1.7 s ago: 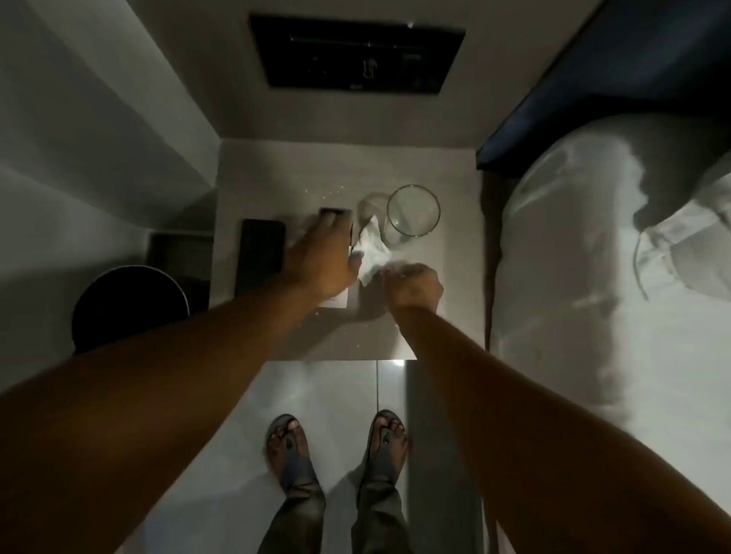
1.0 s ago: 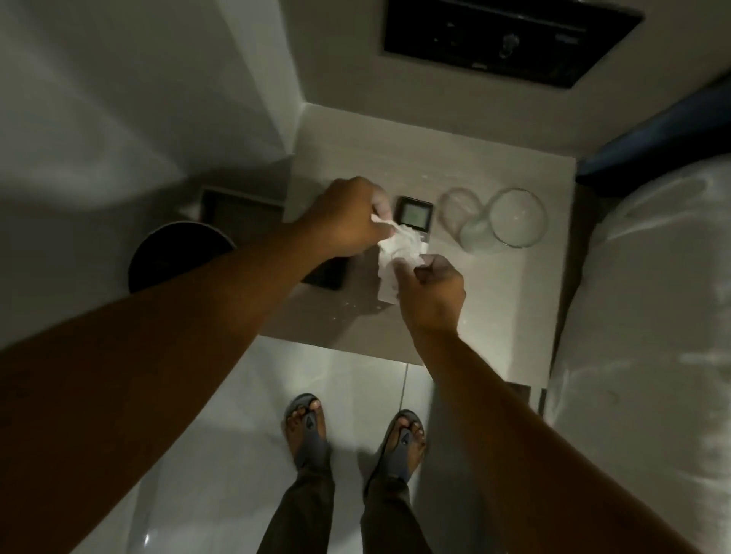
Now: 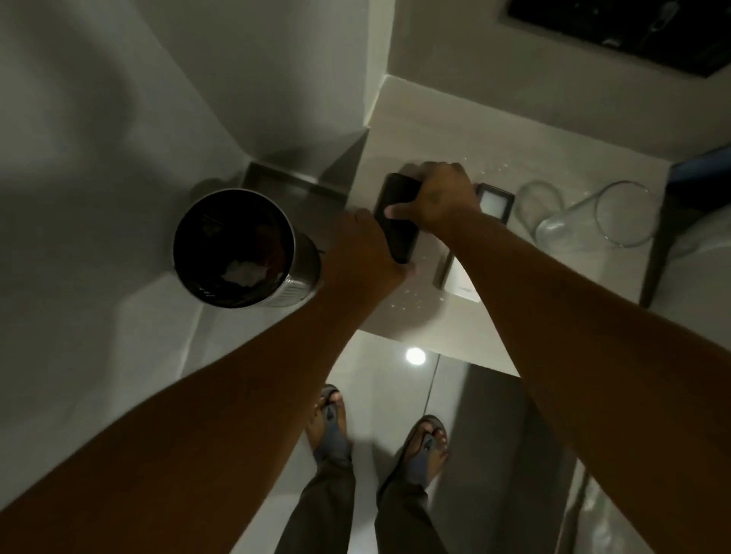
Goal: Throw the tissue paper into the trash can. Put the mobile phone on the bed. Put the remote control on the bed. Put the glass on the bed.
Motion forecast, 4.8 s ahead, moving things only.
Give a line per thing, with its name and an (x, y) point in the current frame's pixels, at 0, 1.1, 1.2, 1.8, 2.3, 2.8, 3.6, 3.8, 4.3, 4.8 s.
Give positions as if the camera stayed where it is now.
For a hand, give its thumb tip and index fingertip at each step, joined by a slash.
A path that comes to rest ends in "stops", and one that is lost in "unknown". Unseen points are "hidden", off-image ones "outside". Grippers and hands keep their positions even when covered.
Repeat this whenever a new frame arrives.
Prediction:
black mobile phone: (397, 217) outside outside stops
white remote control: (477, 242) (477, 242) (477, 242) (475, 236) outside outside outside outside stops
clear drinking glass: (596, 219) (596, 219) (596, 219) (596, 219) (596, 219) (596, 219) (599, 216) (690, 236) outside outside
left hand: (413, 261)/(374, 223) outside (715, 407)/(679, 318) (489, 296)/(446, 257) (724, 503)/(705, 420) outside (585, 258)/(633, 198) (703, 299)/outside outside outside
right hand: (386, 214)/(407, 180) outside outside (486, 263)/(481, 255) outside outside (544, 229)/(592, 215) (626, 257)/(670, 247) outside outside

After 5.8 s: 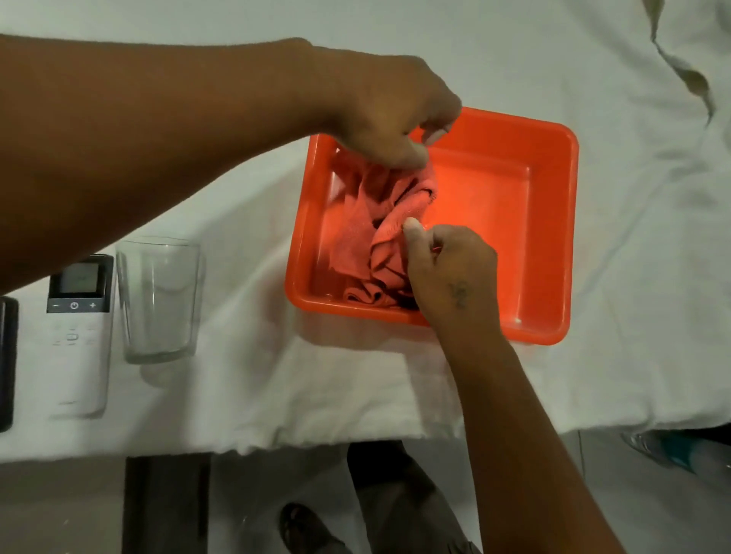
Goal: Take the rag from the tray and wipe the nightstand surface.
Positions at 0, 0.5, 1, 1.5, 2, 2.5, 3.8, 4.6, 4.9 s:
coral red rag: (380, 232) (381, 221) outside (23, 547) (30, 511) outside (58, 515) outside outside
right hand: (402, 225)/(412, 260) (385, 236)/(402, 232) outside (68, 539)/(31, 540) outside outside outside outside (16, 552)/outside

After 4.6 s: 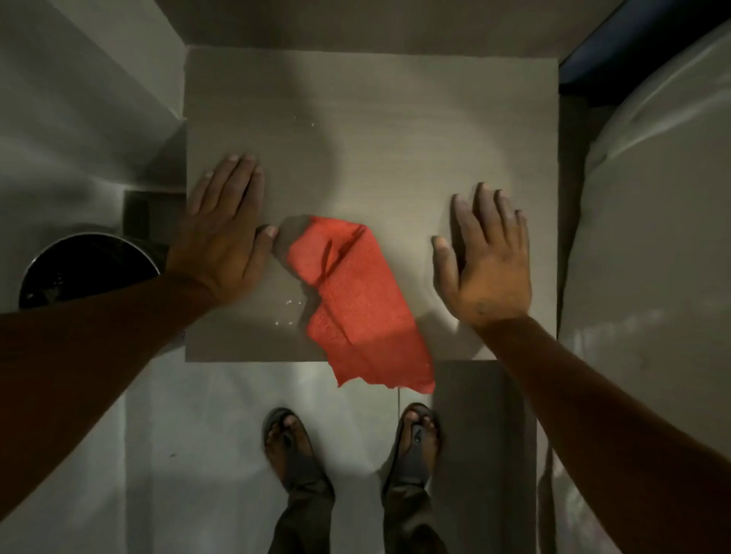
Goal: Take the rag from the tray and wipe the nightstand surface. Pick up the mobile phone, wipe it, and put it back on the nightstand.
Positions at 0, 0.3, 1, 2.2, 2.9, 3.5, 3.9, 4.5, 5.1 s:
black mobile phone: hidden hidden hidden hidden hidden outside outside (320, 258) (317, 301)
coral red rag: (360, 302) (360, 302) (320, 275) (237, 252) (388, 264) outside outside (393, 283) (268, 248)
left hand: (271, 227)/(257, 174) (302, 244)/(246, 211) (369, 266)/(359, 220) (260, 218)/(240, 178) (414, 253)/(407, 211) outside outside (287, 238)/(345, 238) (303, 291)/(343, 283)
right hand: (446, 237)/(467, 196) (448, 238)/(465, 195) (451, 238)/(470, 196) (450, 240)/(472, 196) (451, 235)/(466, 194) outside outside (376, 255)/(411, 207) (268, 289)/(256, 232)

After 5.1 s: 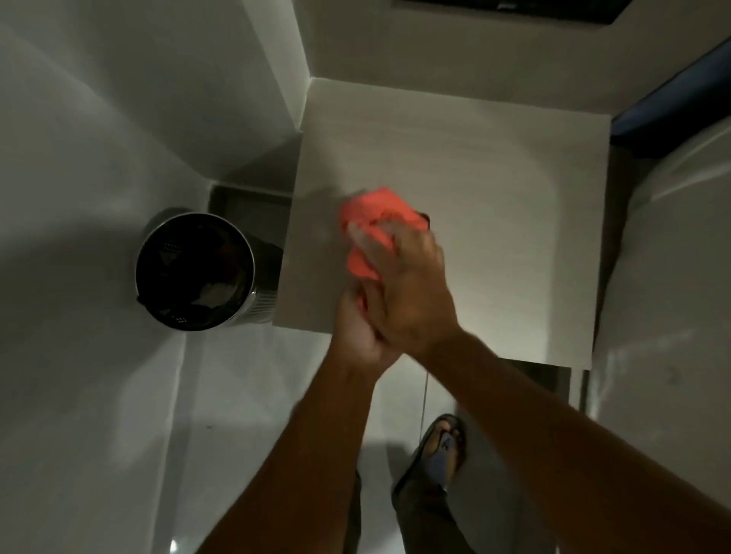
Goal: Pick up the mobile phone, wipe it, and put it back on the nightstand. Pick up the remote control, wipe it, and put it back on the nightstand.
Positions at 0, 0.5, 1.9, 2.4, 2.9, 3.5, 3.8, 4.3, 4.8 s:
black mobile phone: (393, 287) (387, 313) (346, 191) stops
white remote control: outside outside outside outside outside (392, 249) (434, 208) (422, 294) (437, 202)
coral red rag: (378, 234) (393, 216) (478, 268) (478, 268) (478, 268) (454, 274) (420, 253) (454, 251) (488, 311)
left hand: (376, 280)/(410, 277) (375, 272)/(402, 260) (515, 266)/(459, 226) outside outside (373, 232)/(410, 236) (420, 277)/(443, 274) (421, 253)/(449, 263) (453, 238)/(427, 223)
right hand: (361, 270)/(355, 226) (381, 243)/(377, 203) (645, 251)/(680, 219) outside outside (448, 256)/(457, 227) (404, 292)/(394, 248) (446, 234)/(442, 199) (491, 278)/(490, 273)

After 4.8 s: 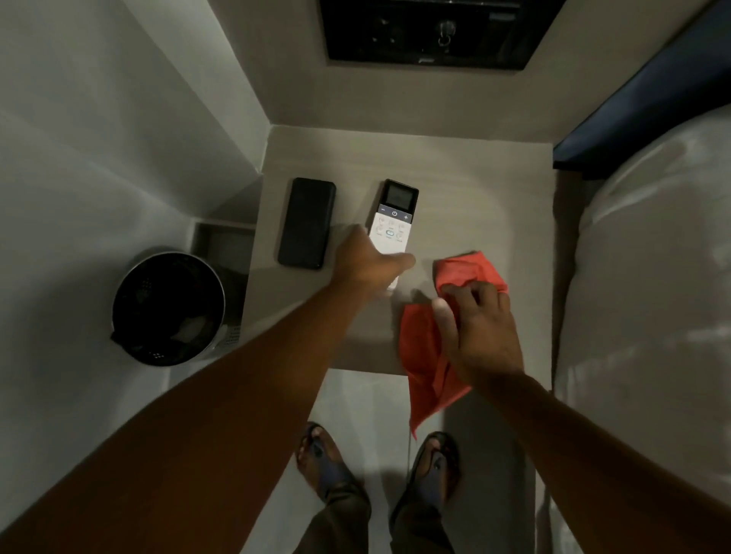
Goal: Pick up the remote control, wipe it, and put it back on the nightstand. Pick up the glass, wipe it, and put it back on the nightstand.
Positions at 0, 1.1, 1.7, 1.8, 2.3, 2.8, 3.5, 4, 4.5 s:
clear drinking glass: hidden outside (552, 316) (467, 295) (408, 283) (442, 254) (487, 250) (481, 203) (514, 206)
coral red rag: (443, 331) (486, 345) (486, 345) (486, 345) (468, 309) (500, 280) (504, 342) (535, 358) (598, 341)
left hand: (410, 263)/(387, 249) outside (634, 379)/(607, 328) (525, 335)/(504, 301) (422, 257)/(427, 278) (498, 218)/(487, 264) (539, 246)/(504, 216) (508, 234)/(486, 182) (525, 287)/(476, 246)
right hand: (442, 299)/(448, 294) outside (674, 349)/(679, 331) (528, 319)/(548, 301) (465, 286)/(464, 267) (502, 256)/(505, 237) (506, 269)/(472, 270) (546, 321)/(511, 321) (600, 306)/(567, 293)

